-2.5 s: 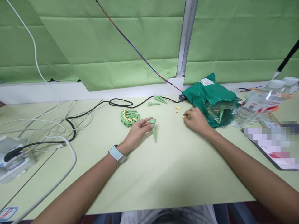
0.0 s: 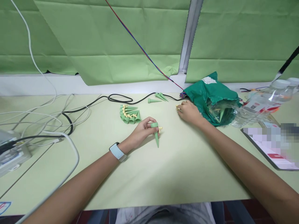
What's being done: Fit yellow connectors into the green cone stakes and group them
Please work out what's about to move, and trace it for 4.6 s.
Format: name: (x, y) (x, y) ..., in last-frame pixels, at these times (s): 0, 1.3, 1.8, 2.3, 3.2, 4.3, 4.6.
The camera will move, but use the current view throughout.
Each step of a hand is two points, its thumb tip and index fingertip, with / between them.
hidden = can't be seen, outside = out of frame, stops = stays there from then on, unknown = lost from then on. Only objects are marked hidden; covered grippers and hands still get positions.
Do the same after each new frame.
small yellow pin: (178, 109) (163, 130) (163, 131) (164, 131) (162, 133) (162, 132) (164, 128)
right hand: (180, 110)/(178, 109) (163, 129)/(164, 135) (166, 129)/(169, 136) (163, 133)/(164, 135) (164, 132)/(166, 138) (163, 129)/(167, 139) (161, 130)/(164, 134)

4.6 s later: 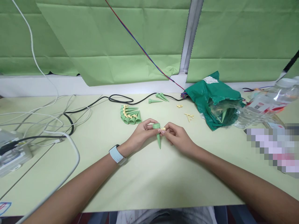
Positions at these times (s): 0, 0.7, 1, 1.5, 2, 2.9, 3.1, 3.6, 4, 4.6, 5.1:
green cone stake: (158, 134) (160, 135) (162, 137) (161, 130) (156, 128) (142, 117) stops
green cone stake: (153, 101) (153, 101) (153, 101) (153, 101) (153, 101) (153, 101) (151, 101) (155, 106) (159, 126) (156, 129) (155, 130)
yellow T-shaped connector: (161, 130) (163, 130) (165, 133) (163, 127) (157, 125) (139, 116) (139, 116) (139, 116) hidden hidden hidden
small yellow pin: (164, 129) (167, 130) (168, 132) (165, 126) (158, 123) hidden hidden hidden hidden hidden hidden
left hand: (162, 130)/(160, 126) (162, 131)/(162, 128) (164, 134)/(162, 130) (162, 130)/(160, 128) (159, 131)/(153, 131) (157, 132)/(152, 138) (157, 132)/(151, 139) (155, 129)/(154, 130) (157, 125)/(157, 123) (154, 123)/(156, 119) (153, 121)/(154, 121)
right hand: (162, 130)/(165, 135) (162, 134)/(166, 132) (164, 135)/(167, 134) (167, 130)/(166, 125) (164, 125)/(161, 126) (151, 109)/(147, 108) (157, 105)/(153, 98) (156, 111)/(156, 110) (162, 133)/(162, 129) (189, 115)/(186, 115) (194, 116)/(192, 118)

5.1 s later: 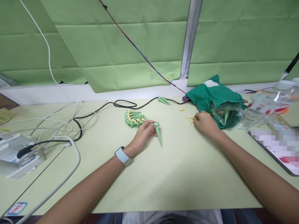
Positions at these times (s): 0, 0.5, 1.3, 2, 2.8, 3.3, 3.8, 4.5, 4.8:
green cone stake: (158, 133) (157, 132) (161, 136) (162, 139) (163, 142) (163, 141) (160, 137) (158, 137) (157, 136)
yellow T-shaped connector: (192, 118) (185, 114) (167, 131) (167, 134) (166, 138) (166, 137) (164, 133) (163, 134) (162, 132)
small yellow pin: hidden hidden (181, 110) (181, 110) (181, 110) (181, 110) (180, 110) (180, 111) (169, 122)
left hand: (156, 125)/(157, 125) (156, 124)/(159, 123) (160, 128)/(164, 124) (161, 135)/(165, 126) (163, 137)/(168, 130) (164, 136)/(167, 129) (162, 133)/(165, 128) (163, 134)/(165, 128) (163, 133)/(163, 126)
right hand: (196, 119)/(194, 121) (184, 117)/(182, 115) (170, 132)/(168, 133) (170, 135)/(169, 137) (171, 139)/(167, 143) (170, 137)/(167, 140) (182, 112)/(180, 111) (183, 112)/(180, 112) (171, 123)/(169, 122)

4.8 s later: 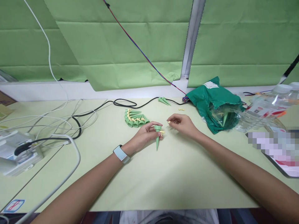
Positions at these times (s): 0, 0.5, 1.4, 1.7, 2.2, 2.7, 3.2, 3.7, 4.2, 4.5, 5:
small yellow pin: (169, 123) (167, 132) (166, 136) (166, 135) (166, 139) (166, 137) (167, 136) stops
left hand: (163, 133)/(163, 127) (162, 134)/(162, 127) (165, 136)/(164, 130) (164, 137)/(163, 130) (164, 139)/(165, 132) (165, 138)/(166, 131) (166, 135)/(166, 132) (166, 135)/(166, 129) (167, 136)/(167, 130) stops
right hand: (171, 123)/(169, 122) (167, 134)/(167, 134) (167, 133)/(167, 140) (166, 136)/(167, 138) (168, 138)/(171, 145) (167, 138)/(169, 142) (167, 138)/(168, 140) (167, 137)/(167, 139) (167, 137)/(169, 141) (168, 134)/(170, 143) (168, 133)/(170, 141)

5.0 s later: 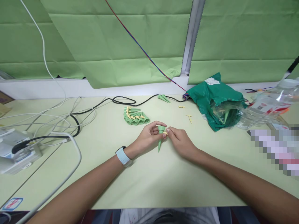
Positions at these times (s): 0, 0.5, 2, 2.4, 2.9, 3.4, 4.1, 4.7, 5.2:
green cone stake: (161, 137) (162, 137) (164, 134) (165, 133) (165, 131) (163, 126) (157, 118) (147, 116) (147, 117)
yellow T-shaped connector: (165, 133) (165, 133) (167, 128) (167, 127) (164, 129) (161, 126) (155, 114) (145, 115) (145, 116)
small yellow pin: (167, 133) (167, 132) (169, 128) (168, 126) hidden hidden hidden hidden hidden
left hand: (168, 135)/(167, 128) (168, 134)/(168, 127) (163, 129)/(165, 121) (164, 130)/(164, 122) (166, 133)/(163, 133) (162, 130)/(163, 131) (159, 136)/(161, 133) (162, 144)/(168, 142) (162, 144)/(169, 143)
right hand: (168, 131)/(170, 139) (168, 131)/(170, 139) (166, 130)/(168, 132) (166, 130)/(168, 131) (173, 130)/(170, 130) (166, 133)/(166, 131) (157, 122)/(156, 116) (151, 119)/(148, 115) (152, 119)/(148, 116)

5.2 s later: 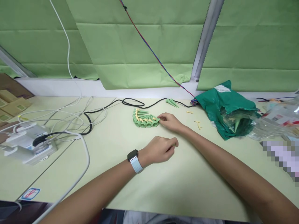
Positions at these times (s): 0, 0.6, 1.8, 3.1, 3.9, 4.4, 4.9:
green cone stake: (169, 101) (170, 102) (167, 127) (175, 137) (178, 139) stops
yellow T-shaped connector: (199, 126) (199, 126) (199, 126) (179, 133) stops
left hand: (171, 147)/(178, 147) (171, 147)/(177, 147) (168, 125)/(167, 120) (175, 134)/(175, 128) (178, 138)/(173, 133) stops
right hand: (161, 121)/(157, 119) (176, 110)/(173, 108) (181, 131)/(180, 131) (180, 134)/(180, 132) (181, 134)/(181, 133) (179, 135)/(179, 134) (177, 136)/(178, 135)

